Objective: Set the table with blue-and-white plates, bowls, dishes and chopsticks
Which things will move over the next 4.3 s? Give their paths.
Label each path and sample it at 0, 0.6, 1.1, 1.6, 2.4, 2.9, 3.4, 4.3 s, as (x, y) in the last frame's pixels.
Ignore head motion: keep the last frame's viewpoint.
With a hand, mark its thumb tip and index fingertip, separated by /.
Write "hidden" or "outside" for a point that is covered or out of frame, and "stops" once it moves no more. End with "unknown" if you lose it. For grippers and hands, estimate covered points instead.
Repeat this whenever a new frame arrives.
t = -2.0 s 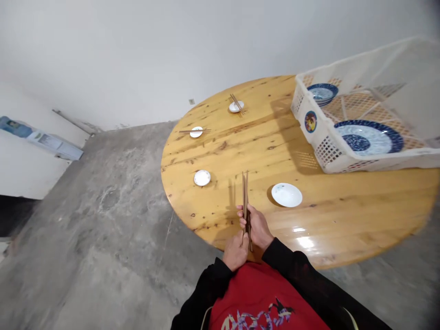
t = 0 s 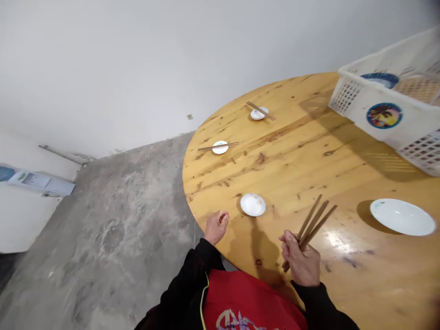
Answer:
bundle of wooden chopsticks: (307, 234) (221, 213) (228, 210) (223, 182) (233, 159) (230, 173) (228, 165) (237, 167)
pair of wooden chopsticks: (218, 146) (218, 146) (218, 146) (221, 145) (225, 172) hidden hidden hidden
pair of wooden chopsticks: (260, 110) (260, 110) (260, 110) (260, 110) (260, 110) (260, 110) (262, 108) (239, 170)
left hand: (226, 216)/(229, 219) (191, 202)/(194, 204) (193, 182)/(197, 183) (207, 150)/(208, 146) (216, 169)/(216, 171) (241, 108)/(247, 105) (250, 104)/(253, 106) (218, 170)/(221, 174)
right hand: (285, 230)/(281, 239) (207, 208)/(212, 219) (211, 208)/(214, 218) (211, 178)/(212, 187) (222, 156)/(220, 166) (229, 163)/(230, 167) (231, 160)/(226, 164) (224, 155)/(226, 165)

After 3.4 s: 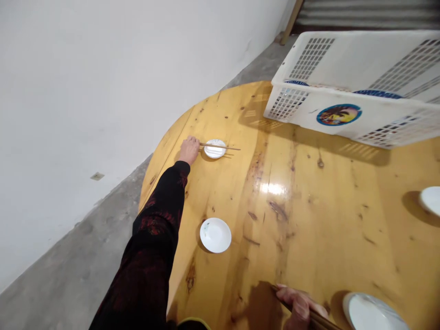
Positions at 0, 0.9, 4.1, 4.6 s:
bundle of wooden chopsticks: (313, 313) (302, 280) outside outside
pair of wooden chopsticks: (215, 146) (278, 260) hidden hidden
small white dish: (215, 149) (215, 149) (218, 176) (215, 227)
left hand: (195, 145)/(197, 146) (270, 309)/(269, 300) (207, 180)/(209, 183) (202, 223)/(199, 228)
right hand: (301, 293)/(289, 300) (278, 290)/(278, 288) outside outside

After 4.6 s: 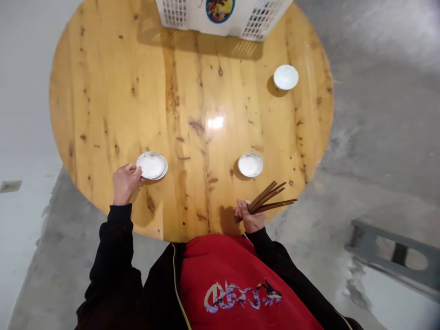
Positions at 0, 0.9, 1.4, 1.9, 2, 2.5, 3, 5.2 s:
bundle of wooden chopsticks: (263, 202) (285, 190) (305, 198) (306, 197) (309, 193) (298, 199) (332, 177) hidden
small white dish: (150, 165) (201, 170) (265, 164) (263, 164) (262, 164) (258, 163) (272, 164) hidden
small white dish: (157, 170) (190, 171) hidden hidden hidden hidden hidden hidden
left hand: (140, 168)/(140, 173) (186, 167)/(184, 169) (242, 157)/(237, 156) unknown
right hand: (235, 199)/(241, 214) (265, 187)/(267, 198) (285, 195)/(284, 208) (294, 192)/(289, 203) (296, 190)/(290, 200) (283, 197)/(283, 207) (323, 184)/(317, 189) unknown

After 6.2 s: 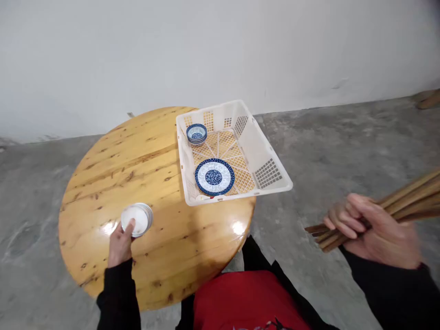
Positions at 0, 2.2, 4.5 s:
bundle of wooden chopsticks: (388, 209) (341, 136) (248, 173)
small white dish: (136, 219) (224, 134) (223, 136)
left hand: (137, 218)/(136, 218) (218, 141)/(217, 141) (190, 229)/(193, 222)
right hand: (343, 194)/(361, 223) (318, 133)/(340, 148) (240, 170)/(248, 171)

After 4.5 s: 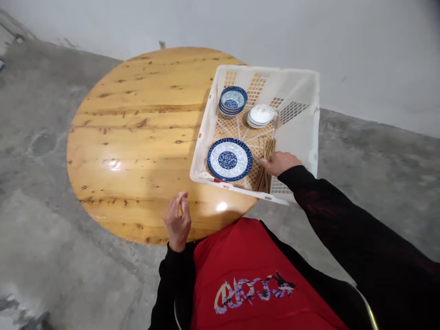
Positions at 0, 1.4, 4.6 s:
left hand: (184, 200)/(189, 194) (219, 149)/(217, 147) (212, 150)/(212, 148)
right hand: (260, 161)/(267, 166) (271, 140)/(267, 137) (250, 160)/(252, 167)

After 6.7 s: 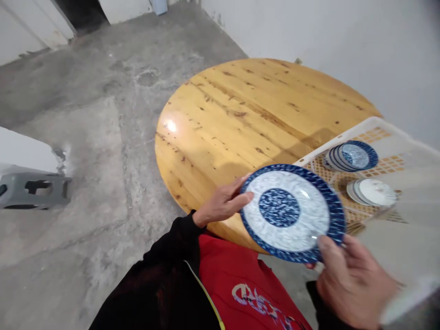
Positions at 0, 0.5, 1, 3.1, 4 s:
blue-and-white patterned plate: (289, 211) (237, 220) (276, 272) (206, 168) (204, 155)
left hand: (253, 196)/(260, 175) (216, 205)/(223, 196) (231, 230)/(236, 223) (193, 158)/(188, 161) (193, 146)/(193, 148)
right hand: (316, 236)/(319, 232) (254, 235)/(258, 239) (304, 301)/(303, 295) unknown

